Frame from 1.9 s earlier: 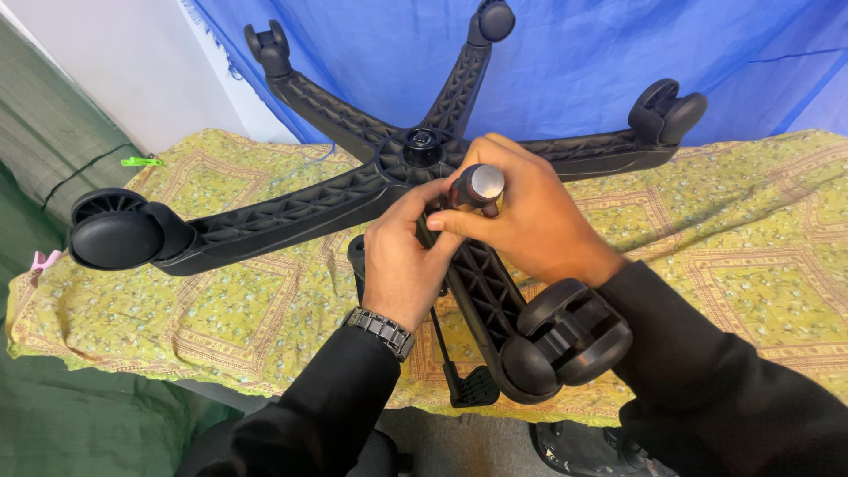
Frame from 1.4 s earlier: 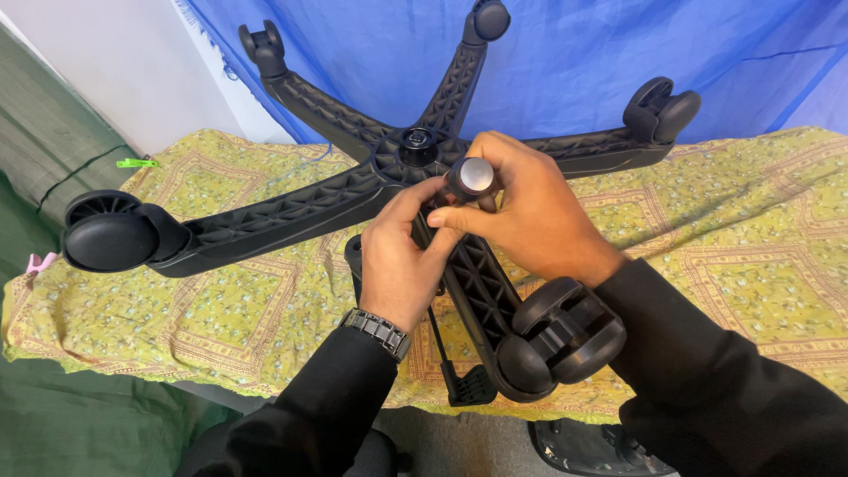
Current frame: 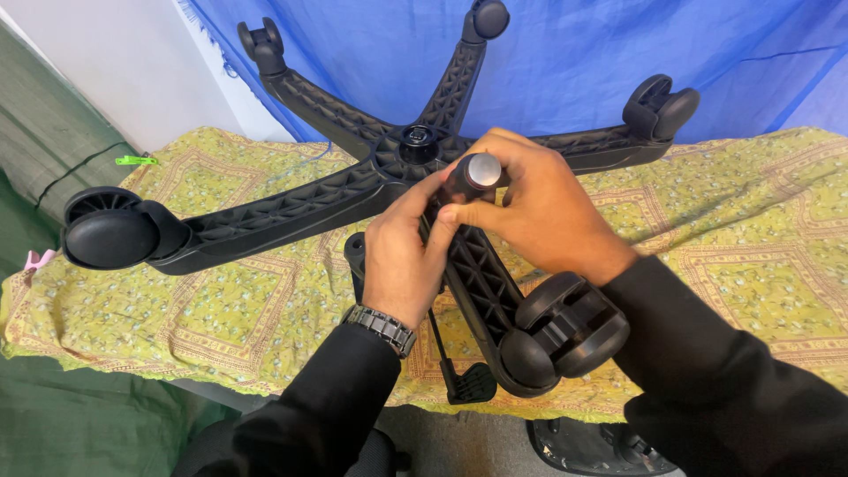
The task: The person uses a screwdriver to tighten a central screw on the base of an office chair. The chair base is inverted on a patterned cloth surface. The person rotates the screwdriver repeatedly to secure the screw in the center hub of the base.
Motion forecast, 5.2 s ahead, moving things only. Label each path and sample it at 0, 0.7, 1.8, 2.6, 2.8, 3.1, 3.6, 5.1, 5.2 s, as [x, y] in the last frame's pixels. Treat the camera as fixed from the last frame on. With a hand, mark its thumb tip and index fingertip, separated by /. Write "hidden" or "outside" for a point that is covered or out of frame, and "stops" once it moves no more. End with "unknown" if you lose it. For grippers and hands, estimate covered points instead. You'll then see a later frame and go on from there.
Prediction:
red and black screwdriver: [465, 184] [465, 185] [465, 193] [475, 189] [477, 187] [477, 188] [492, 174] [620, 64] [607, 77]
left hand: [455, 209]/[444, 173] [447, 212]/[448, 178] [450, 218]/[443, 188] [460, 210]/[450, 180] [466, 215]/[455, 172] [459, 213]/[450, 176] [472, 209]/[457, 179] [532, 201]/[507, 180] [531, 198]/[510, 182]
right hand: [443, 216]/[454, 181] [431, 221]/[462, 184] [434, 226]/[454, 194] [450, 222]/[445, 183] [446, 222]/[454, 193] [454, 224]/[449, 199] [472, 214]/[459, 188] [592, 94]/[590, 67] [578, 113]/[573, 94]

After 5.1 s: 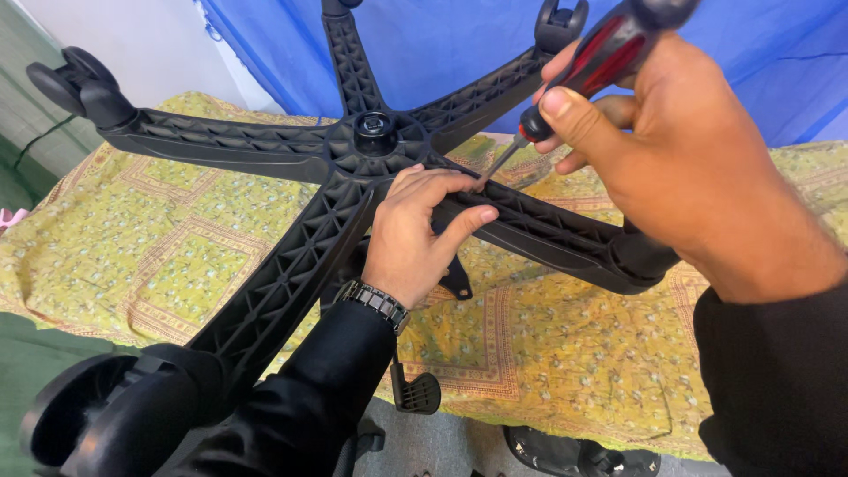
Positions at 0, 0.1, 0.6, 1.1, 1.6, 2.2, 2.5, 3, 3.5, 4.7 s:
red and black screwdriver: [583, 73] [571, 87] [550, 111] [533, 107] [535, 103] [546, 105] [523, 98] [531, 99] [536, 101] [539, 96]
left hand: [492, 210]/[471, 185] [492, 207]/[474, 187] [495, 191]/[484, 189] [505, 178]/[498, 154] [507, 169]/[496, 140] [513, 159]/[499, 147] [486, 148]/[496, 140] [496, 148]/[501, 134] [507, 154]/[509, 133] [508, 149]/[499, 129]
right hand: [550, 104]/[553, 73] [537, 123]/[537, 101] [532, 126]/[519, 105] [510, 130]/[502, 110] [511, 130]/[506, 110] [513, 139]/[534, 137] [504, 137]/[493, 122] [507, 133]/[502, 122] [501, 131]/[509, 122] [505, 131]/[499, 105]

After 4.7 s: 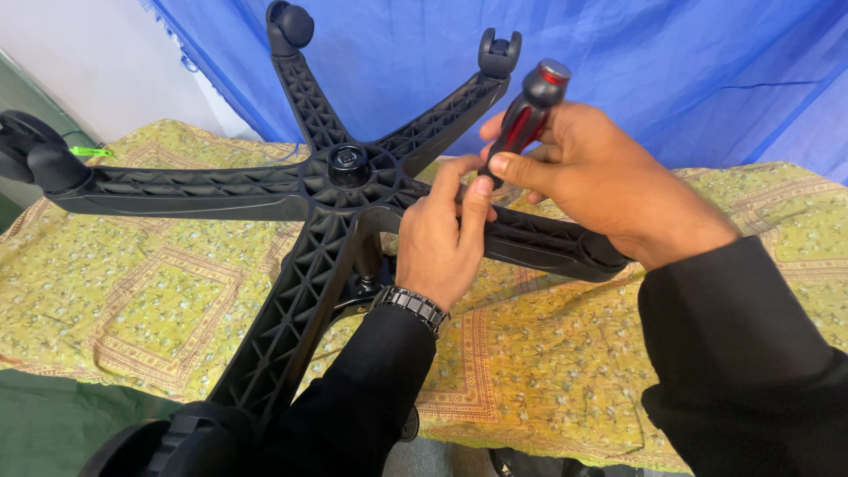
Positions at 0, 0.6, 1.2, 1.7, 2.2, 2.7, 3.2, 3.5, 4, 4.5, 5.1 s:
left hand: [489, 180]/[480, 160] [497, 187]/[477, 165] [485, 185]/[479, 165] [493, 197]/[473, 163] [488, 194]/[469, 164] [496, 193]/[474, 184] [492, 188]/[482, 165] [492, 196]/[477, 169] [487, 190]/[476, 170] [489, 185]/[483, 165] [488, 183]/[480, 158]
right hand: [488, 164]/[481, 139] [483, 166]/[495, 142] [477, 166]/[471, 136] [481, 163]/[480, 147] [476, 175]/[484, 136] [484, 178]/[509, 176] [475, 173]/[473, 143] [470, 176]/[498, 165] [476, 166]/[487, 144] [477, 162]/[479, 143] [483, 162]/[486, 144]

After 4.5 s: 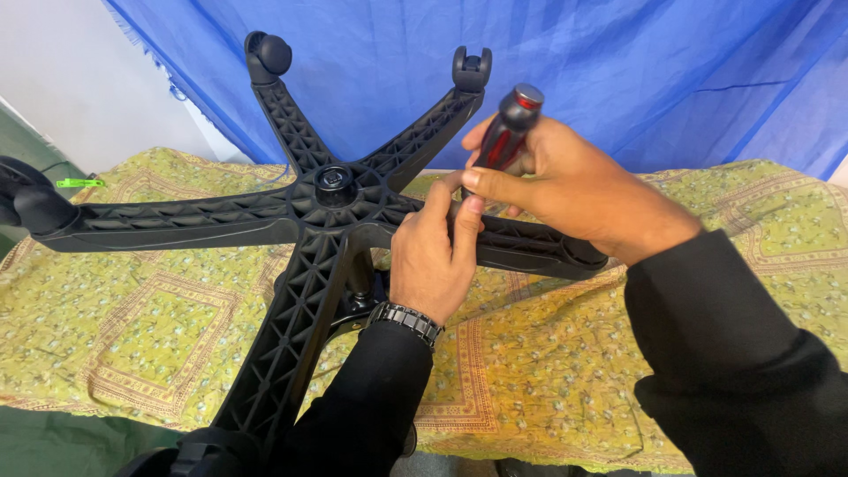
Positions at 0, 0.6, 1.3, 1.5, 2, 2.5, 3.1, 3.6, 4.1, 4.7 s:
left hand: [476, 199]/[469, 180] [475, 197]/[466, 173] [479, 200]/[471, 179] [474, 203]/[457, 174] [495, 209]/[472, 199] [490, 201]/[471, 188] [477, 197]/[478, 180] [480, 207]/[465, 176] [494, 209]/[479, 188] [476, 197]/[475, 187]
right hand: [463, 178]/[464, 160] [468, 178]/[471, 159] [461, 183]/[465, 161] [464, 184]/[474, 170] [465, 187]/[494, 172] [465, 188]/[495, 175] [473, 180]/[477, 168] [463, 190]/[478, 170] [470, 192]/[503, 186] [463, 180]/[479, 169]

